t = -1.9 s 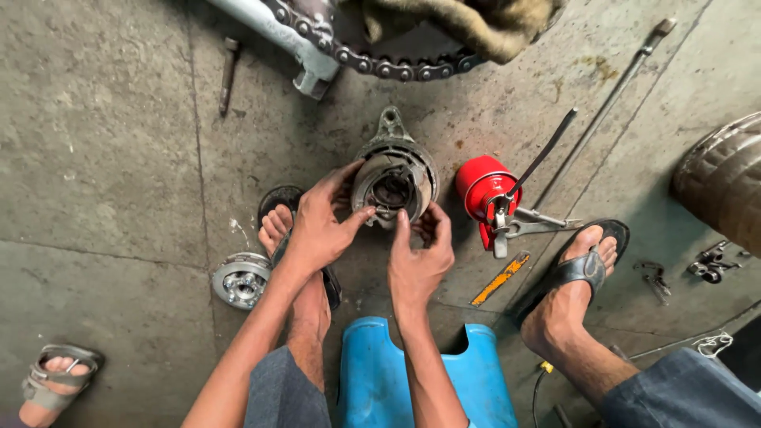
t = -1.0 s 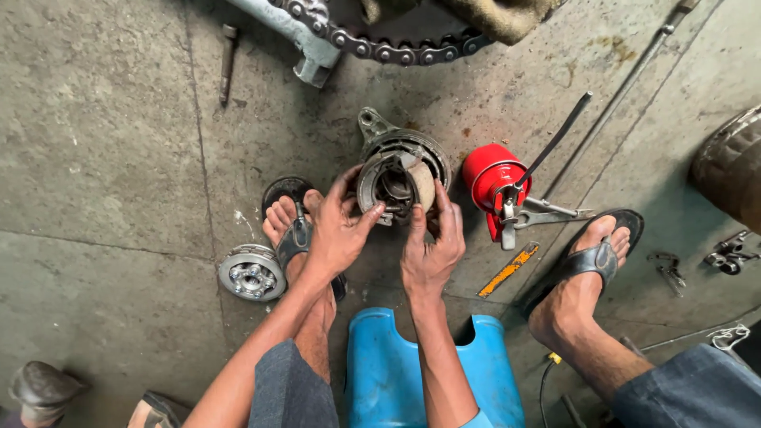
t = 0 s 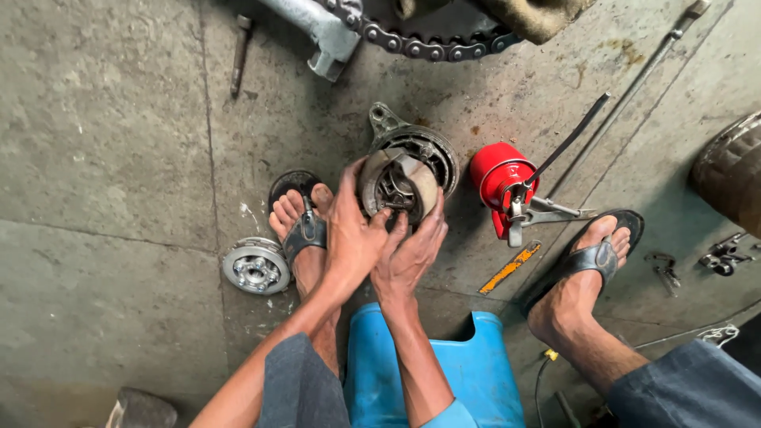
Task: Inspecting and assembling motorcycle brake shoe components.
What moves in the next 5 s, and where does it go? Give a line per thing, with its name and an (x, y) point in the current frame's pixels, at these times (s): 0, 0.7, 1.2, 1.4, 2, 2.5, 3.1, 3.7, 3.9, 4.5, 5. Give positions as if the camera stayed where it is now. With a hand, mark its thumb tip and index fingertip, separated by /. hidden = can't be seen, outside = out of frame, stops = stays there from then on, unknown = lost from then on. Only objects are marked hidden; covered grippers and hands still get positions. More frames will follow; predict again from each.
pair of curved brake shoes with springs: (397, 187) (396, 189) (396, 189) (395, 186) (399, 185) (401, 183) (403, 173) (405, 179) (408, 174) (407, 167) (416, 172)
left hand: (388, 215)/(366, 165) (389, 216)/(365, 164) (388, 217)/(362, 172) (390, 218)/(362, 174) (388, 178)/(378, 155) (384, 179)/(385, 151) (391, 168)/(383, 153) (391, 163)/(380, 149) (395, 171)/(381, 150) (401, 170)/(387, 151) (405, 167)/(388, 152)
right hand: (402, 218)/(442, 195) (407, 213)/(440, 191) (410, 201)/(440, 198) (408, 197)/(448, 192) (404, 184)/(424, 168) (399, 183)/(415, 164) (402, 179)/(414, 155) (405, 176)/(420, 153) (411, 180)/(427, 167) (414, 162)/(433, 157) (426, 162)/(444, 159)

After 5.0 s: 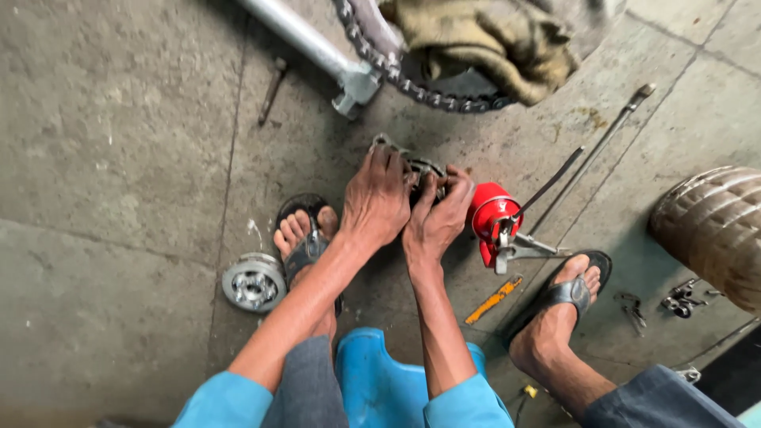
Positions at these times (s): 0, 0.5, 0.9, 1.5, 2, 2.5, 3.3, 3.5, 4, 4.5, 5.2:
pair of curved brake shoes with springs: (422, 182) (422, 187) (426, 193) (394, 186) (391, 184) (391, 185) (384, 184) stops
round metal brake backing plate with lever arm: (415, 185) (413, 191) (416, 198) (392, 194) (390, 192) (391, 192) (389, 195) stops
left hand: (413, 177)/(398, 163) (410, 182)/(402, 165) (413, 186)/(404, 168) (382, 182)/(371, 169) (381, 187)/(378, 164) (380, 179)/(374, 162) (377, 172)/(372, 162) (378, 174)/(373, 166) (388, 193)/(373, 179) (384, 193)/(373, 180) (379, 197)/(381, 171)
right hand: (431, 173)/(446, 172) (427, 193)/(436, 183) (431, 198)/(438, 192) (401, 188)/(405, 172) (392, 198)/(400, 173) (387, 187)/(400, 174) (393, 177)/(404, 171) (392, 174)/(414, 161) (396, 185)/(394, 153) stops

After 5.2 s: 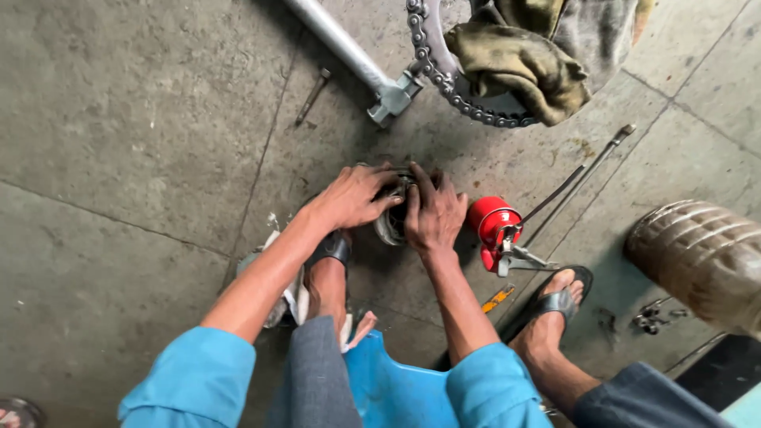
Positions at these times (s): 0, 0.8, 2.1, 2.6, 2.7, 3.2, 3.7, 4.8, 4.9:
left hand: (399, 202)/(401, 178) (393, 204)/(402, 182) (397, 210)/(375, 165) (404, 211)/(384, 163) (403, 212)/(385, 161) (417, 182)/(393, 162) (415, 177)/(396, 182) (386, 172)/(382, 173) (381, 173)/(379, 170)
right hand: (414, 190)/(416, 164) (415, 186)/(411, 163) (418, 180)/(412, 162) (418, 182)/(414, 160) (418, 179)/(413, 158) (410, 186)/(417, 157) (429, 169)/(429, 169) (434, 152)/(437, 167) (430, 152)/(435, 165)

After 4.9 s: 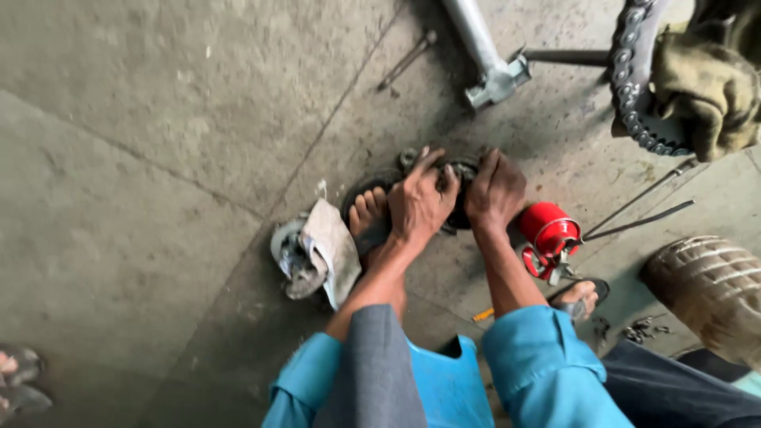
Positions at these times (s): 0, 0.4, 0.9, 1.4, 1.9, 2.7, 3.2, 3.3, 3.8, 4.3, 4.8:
pair of curved brake shoes with springs: (458, 178) (457, 173) (460, 166) (458, 192) (462, 205) (484, 190) (482, 194) (477, 206) (481, 206) (470, 191) (475, 192)
round metal brake backing plate with lever arm: (453, 193) (452, 189) (455, 183) (454, 208) (459, 214) (475, 229) (475, 229) (475, 229) (475, 229) (465, 210) (458, 214)
left hand: (452, 160)/(444, 155) (448, 158)/(437, 166) (455, 173)/(445, 169) (453, 189)/(435, 180) (462, 180)/(445, 156) (416, 234)/(479, 207) (422, 231)/(489, 193) (422, 228)/(486, 193) (432, 234)/(477, 208) (433, 216)/(462, 178) (426, 211)/(469, 180)
right hand: (495, 147)/(489, 159) (489, 143)/(484, 152) (488, 162)/(486, 163) (422, 237)/(459, 200) (425, 225)/(478, 195) (467, 236)/(497, 198) (475, 232)/(479, 205) (477, 235)/(481, 209) (453, 268)/(490, 220) (458, 234)/(479, 185) (467, 219)/(483, 192)

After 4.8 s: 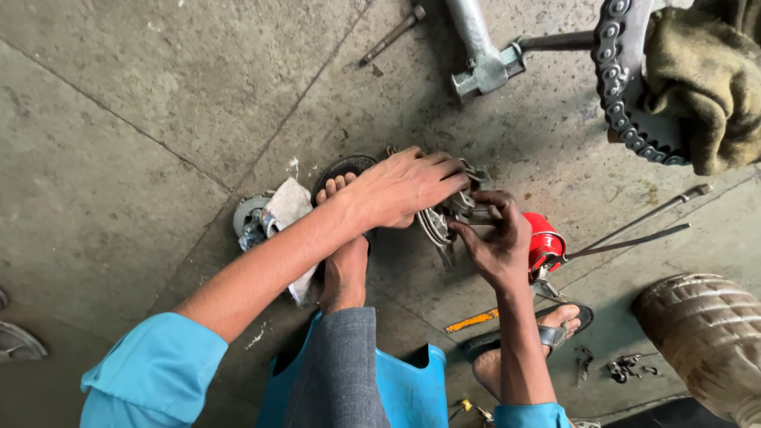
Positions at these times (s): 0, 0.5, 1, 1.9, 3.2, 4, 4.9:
pair of curved brake shoes with springs: (465, 194) (469, 196) (467, 199) (486, 202) (466, 221) (474, 200) (471, 167)
left hand: (411, 209)/(458, 180) (406, 214)/(463, 181) (407, 215)/(465, 182) (425, 216)/(465, 202) (409, 216)/(451, 208) (434, 221)/(474, 205) (473, 194)/(477, 151)
right hand: (454, 222)/(474, 195) (472, 224)/(473, 196) (454, 226)/(471, 192) (473, 236)/(479, 215) (448, 258)/(464, 238) (454, 243)/(474, 209) (483, 178)/(499, 163)

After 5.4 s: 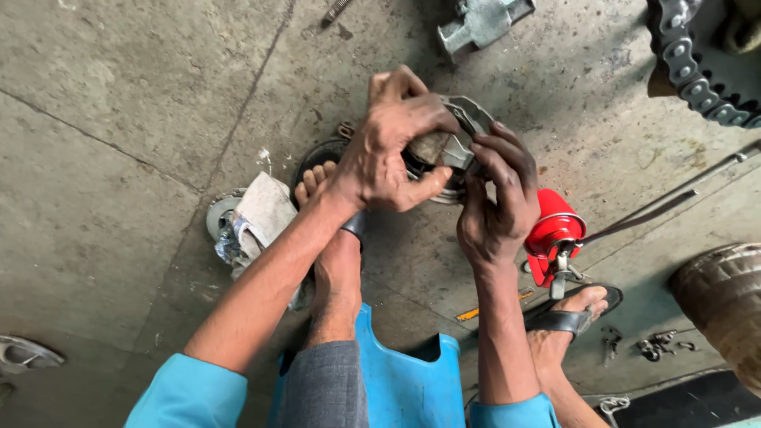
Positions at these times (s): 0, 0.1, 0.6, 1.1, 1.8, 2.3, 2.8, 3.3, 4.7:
pair of curved brake shoes with springs: (453, 138) (451, 137) (466, 133) (462, 131) (470, 133) (489, 141) (495, 128) (465, 164) (439, 191)
left hand: (445, 178)/(453, 136) (443, 173)/(448, 133) (424, 160)/(447, 137) (414, 167)/(440, 146) (411, 187)/(459, 142) (442, 195)/(495, 175) (432, 196)/(492, 164) (435, 185)/(421, 127) (423, 211)/(405, 168)
right hand: (474, 167)/(481, 150) (472, 166)/(477, 148) (470, 172)/(474, 157) (465, 177)/(471, 159) (467, 173)/(477, 157) (486, 188)/(496, 177) (506, 168)/(521, 164) (481, 185)/(513, 157) (448, 206)/(477, 180)

